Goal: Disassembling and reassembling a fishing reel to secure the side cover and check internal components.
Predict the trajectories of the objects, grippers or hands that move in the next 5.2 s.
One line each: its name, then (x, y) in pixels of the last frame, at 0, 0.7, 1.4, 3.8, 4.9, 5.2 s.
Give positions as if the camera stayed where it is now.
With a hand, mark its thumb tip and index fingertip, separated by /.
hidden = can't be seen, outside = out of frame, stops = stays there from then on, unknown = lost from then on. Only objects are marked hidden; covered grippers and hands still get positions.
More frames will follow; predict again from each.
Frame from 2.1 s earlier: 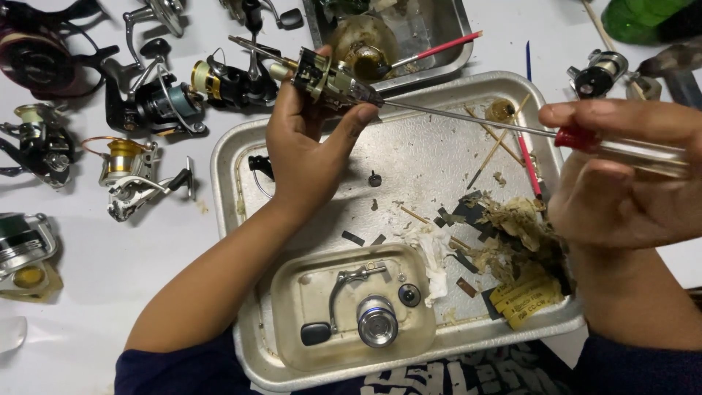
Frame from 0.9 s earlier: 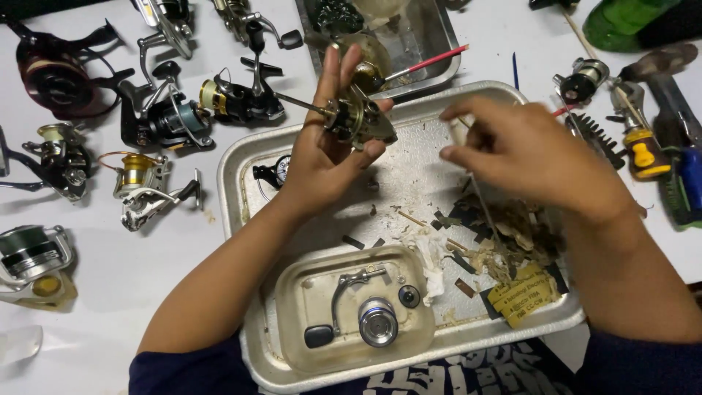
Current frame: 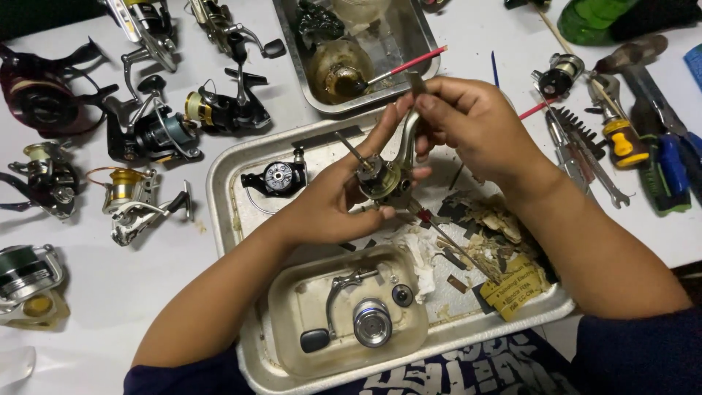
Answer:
olive metal fishing reel body: (386, 178) (348, 118) (298, 91) hidden (241, 119) (334, 118)
black reel rotor with wire bail: (279, 179) (279, 179) (279, 179) (279, 179) (404, 76) (445, 42)
left hand: (396, 209)/(396, 103) (367, 140)/(353, 97) (301, 102)/(291, 78) unknown
right hand: (415, 106)/(399, 110) (442, 77)/(427, 74) (406, 122)/(423, 49) (323, 180)/(261, 134) unknown

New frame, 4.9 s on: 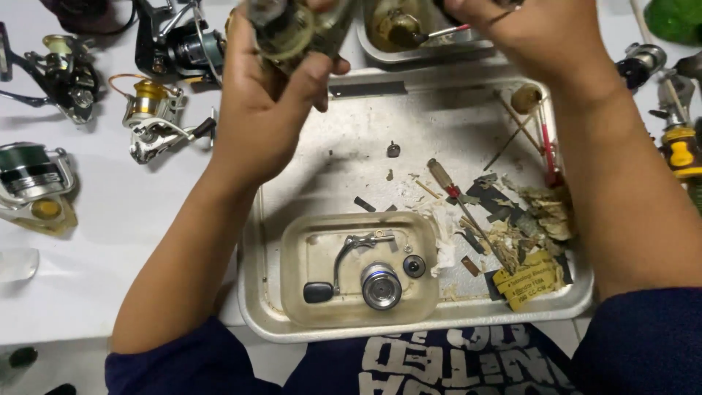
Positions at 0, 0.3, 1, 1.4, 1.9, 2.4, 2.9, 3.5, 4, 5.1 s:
olive metal fishing reel body: (298, 33) (395, 58) (416, 82) (414, 78) (415, 78) (417, 80) (412, 79) (402, 84) (401, 84) (396, 86)
black reel rotor with wire bail: (472, 23) outside (492, 11) (493, 17) (503, 13) (497, 21) (466, 45) (446, 53) (447, 51) (440, 67)
left hand: (325, 58)/(297, 10) (414, 82)/(404, 55) (440, 111)/(423, 46) (437, 105)/(421, 44) (434, 108)/(420, 45) (435, 109)/(425, 49) (427, 105)/(422, 47) (424, 114)/(415, 20) (421, 108)/(410, 46) (417, 115)/(409, 47)

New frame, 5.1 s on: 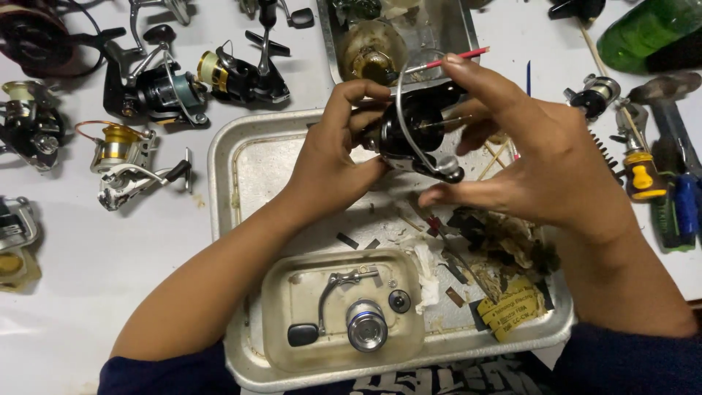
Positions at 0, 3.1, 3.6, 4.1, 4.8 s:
olive metal fishing reel body: (375, 134) hidden hidden hidden (340, 112)
translucent plastic parts container: (342, 313) (342, 313) (345, 308) (354, 306) (356, 309)
left hand: (397, 161)/(386, 99) (326, 109)/(332, 128) unknown
right hand: (430, 209)/(454, 67) (401, 263)/(402, 254) (410, 265)/(427, 266) (411, 259)/(420, 251) (394, 289)/(387, 273)

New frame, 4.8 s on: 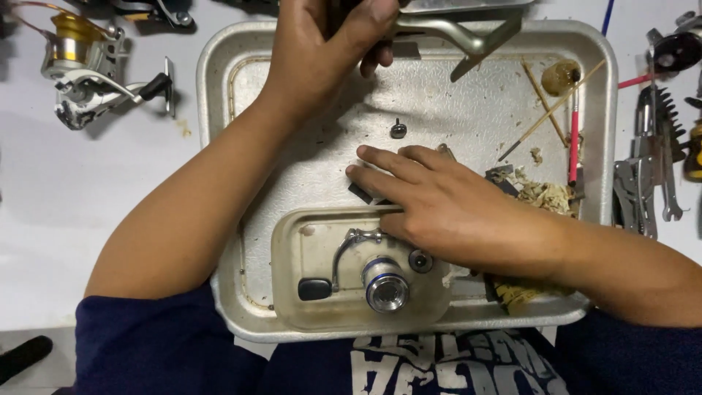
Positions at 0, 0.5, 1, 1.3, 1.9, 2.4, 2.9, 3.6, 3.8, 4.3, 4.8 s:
olive metal fishing reel body: (378, 16) (388, 36) (389, 77) (390, 81) (395, 93) stops
black reel rotor with wire bail: hidden outside (442, 61) (441, 69) (448, 81) stops
small metal nut: hidden hidden (545, 49) (525, 63) hidden hidden hidden hidden hidden hidden hidden
left hand: (394, 1)/(372, 22) (412, 27)/outside (427, 111)/(441, 33) (429, 116)/(448, 42) (442, 125)/(459, 56) (442, 126)/(457, 61) stops
right hand: (407, 249)/(401, 231) (417, 234)/(412, 217) (551, 52)/(559, 36) (519, 65)/(529, 44) (481, 83)/(495, 56) (473, 90)/(504, 70) (479, 86)/(507, 77) (474, 83)/(523, 89) (475, 89)/(515, 83) (474, 92)/(494, 68) (474, 91)/(510, 92)

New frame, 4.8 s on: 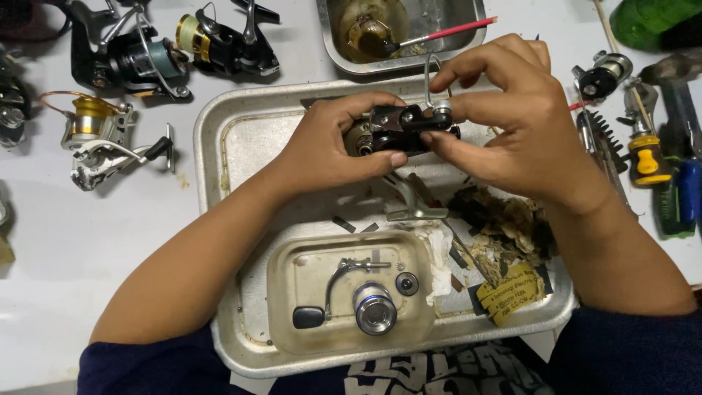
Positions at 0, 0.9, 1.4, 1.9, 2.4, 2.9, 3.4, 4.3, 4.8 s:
right hand: (420, 131)/(447, 129) (419, 134)/(448, 123) (421, 138)/(431, 113) (422, 135)/(432, 110) (423, 130)/(439, 117) (420, 129)/(438, 115) (425, 124)/(442, 117) (417, 124)/(456, 119) (426, 121)/(449, 109)

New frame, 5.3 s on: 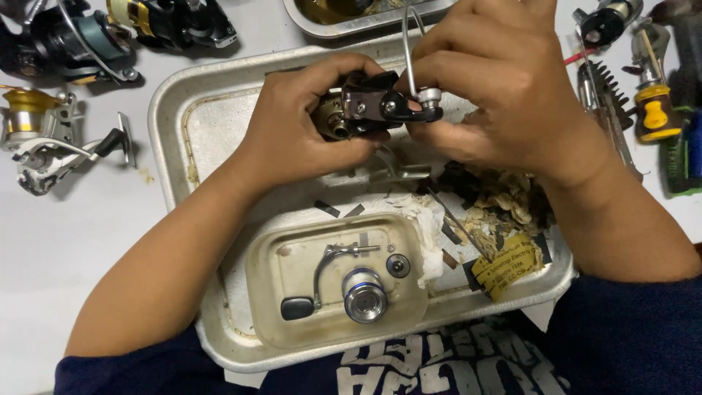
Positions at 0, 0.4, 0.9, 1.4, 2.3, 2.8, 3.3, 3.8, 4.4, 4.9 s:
olive metal fishing reel body: (332, 118) (333, 118) (332, 119) (330, 116) (331, 120) (306, 83) (293, 78) (283, 71) (294, 77) (294, 74)
black reel rotor with wire bail: (375, 103) (374, 103) (373, 102) (372, 99) (373, 108) (344, 43) (320, 6) (261, 8) hidden hidden
crumpled white tissue: (427, 238) (427, 238) (427, 238) (427, 238) (427, 238) (427, 238) (431, 246) (454, 246) (481, 258) (484, 251)
left hand: (376, 139)/(377, 75) (377, 139)/(378, 77) (375, 139)/(377, 77) (373, 138)/(377, 73) (372, 146)/(381, 83) (341, 79)/(336, 36) (314, 54)/(306, 19) (274, 28)/(260, 14) (292, 43)/(269, 68) (286, 34)/(267, 45)
right hand: (403, 102)/(420, 85) (401, 100)/(418, 80) (397, 101)/(420, 82) (400, 89)/(421, 80) (393, 107)/(419, 91) (470, 152)/(469, 132) (430, 221)/(424, 225) (463, 245)/(448, 233) (504, 241)/(466, 217) (521, 149)/(537, 91)

